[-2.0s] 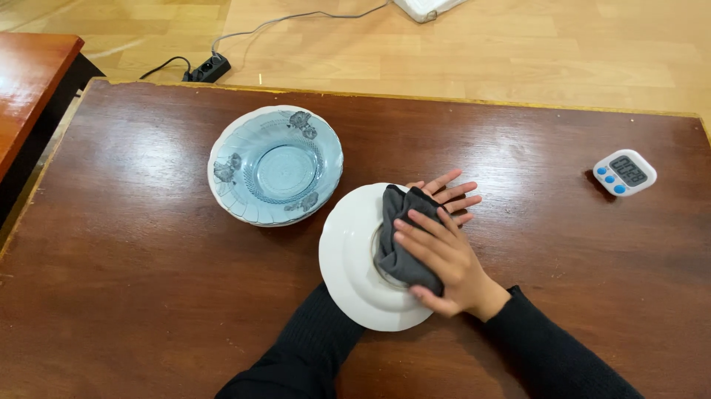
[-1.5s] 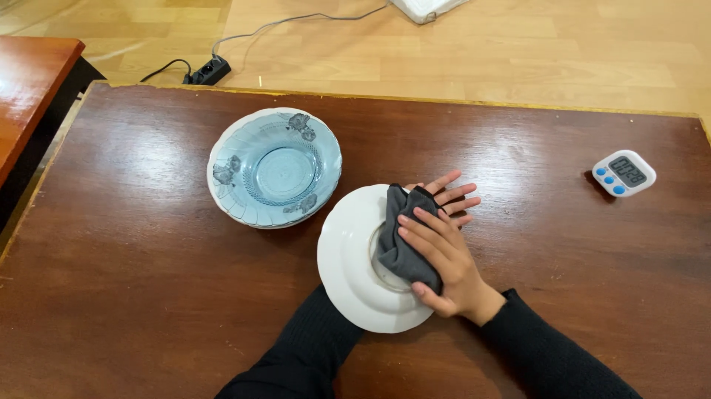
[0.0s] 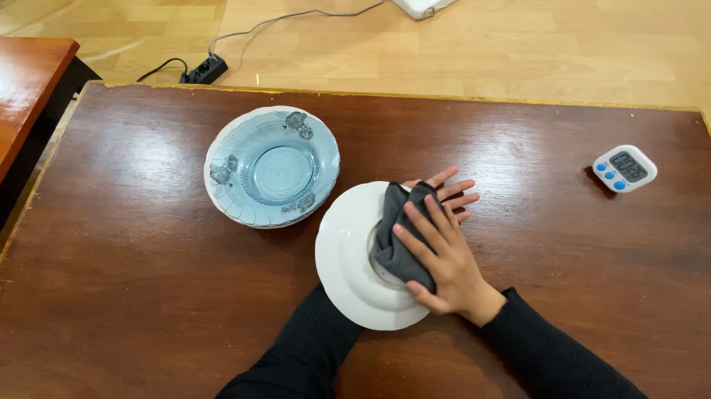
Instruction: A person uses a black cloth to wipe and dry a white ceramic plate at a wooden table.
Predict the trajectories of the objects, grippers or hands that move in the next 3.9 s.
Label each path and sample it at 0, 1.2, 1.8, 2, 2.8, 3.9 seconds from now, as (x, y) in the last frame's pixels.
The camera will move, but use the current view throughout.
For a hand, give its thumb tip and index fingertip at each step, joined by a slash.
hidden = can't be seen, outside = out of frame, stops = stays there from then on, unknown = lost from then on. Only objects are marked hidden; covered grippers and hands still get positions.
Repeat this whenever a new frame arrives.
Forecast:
dark gray cloth: (408, 236) (429, 250) (438, 251) (422, 292) (430, 279) (392, 284)
right hand: (404, 289)/(391, 230) (423, 266)/(445, 217) (430, 267)/(449, 219) (409, 308)/(442, 265) (416, 297)/(445, 252) (391, 331)/(374, 292)

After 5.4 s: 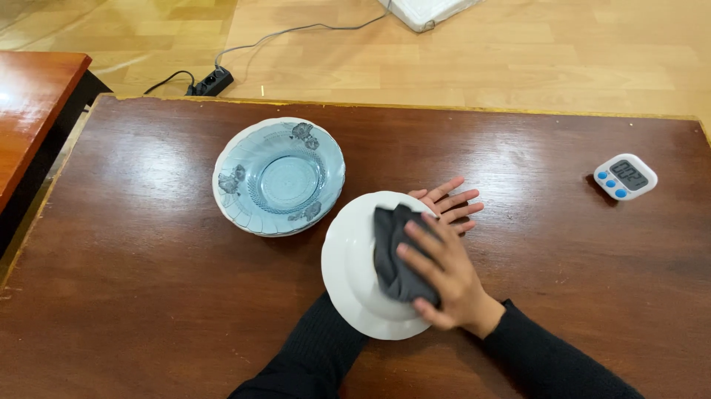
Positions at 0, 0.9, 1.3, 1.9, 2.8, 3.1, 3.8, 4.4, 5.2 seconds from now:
dark gray cloth: (408, 254) (397, 263) (381, 280) (397, 258) (398, 267) (381, 299) (395, 271) (392, 281) (405, 245)
right hand: (412, 302)/(396, 247) (414, 301)/(399, 259) (388, 322)/(371, 287) (401, 301)/(388, 260) (412, 306)/(401, 260) (403, 344)/(380, 300) (410, 311)/(393, 268) (412, 314)/(393, 275) (411, 286)/(399, 242)

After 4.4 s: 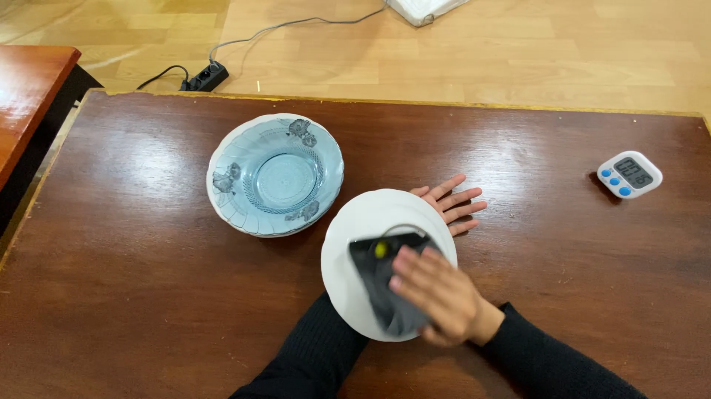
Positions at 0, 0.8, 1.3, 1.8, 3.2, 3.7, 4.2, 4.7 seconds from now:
dark gray cloth: (394, 280) (408, 244) (393, 275) (383, 300) (391, 295) (393, 288) (394, 291) (392, 295)
right hand: (415, 315)/(395, 275) (414, 286)/(402, 241) (409, 305)/(386, 277) (398, 337)/(381, 304) (406, 340)/(385, 303) (407, 332)/(387, 293) stops

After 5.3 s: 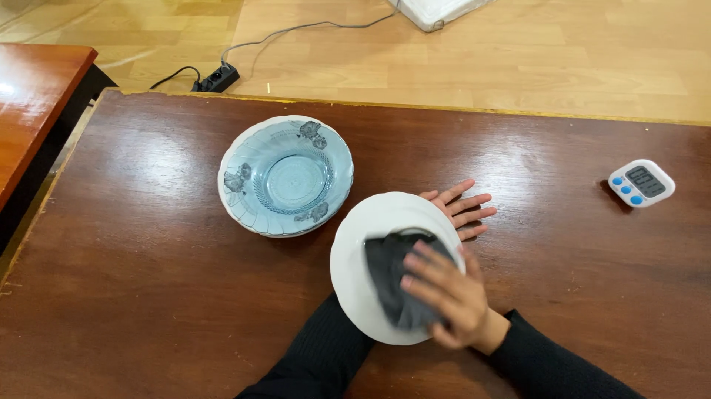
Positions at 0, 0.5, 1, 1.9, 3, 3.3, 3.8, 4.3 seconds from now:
dark gray cloth: (409, 277) (406, 276) (409, 266) (389, 304) (410, 259) (389, 299) (394, 294) (394, 294)
right hand: (426, 317)/(402, 281) (421, 318)/(401, 280) (422, 305)/(405, 268) (414, 340)/(390, 307) (420, 302)/(407, 262) (399, 345)/(381, 309) (407, 337)/(392, 302) (409, 334)/(392, 301)

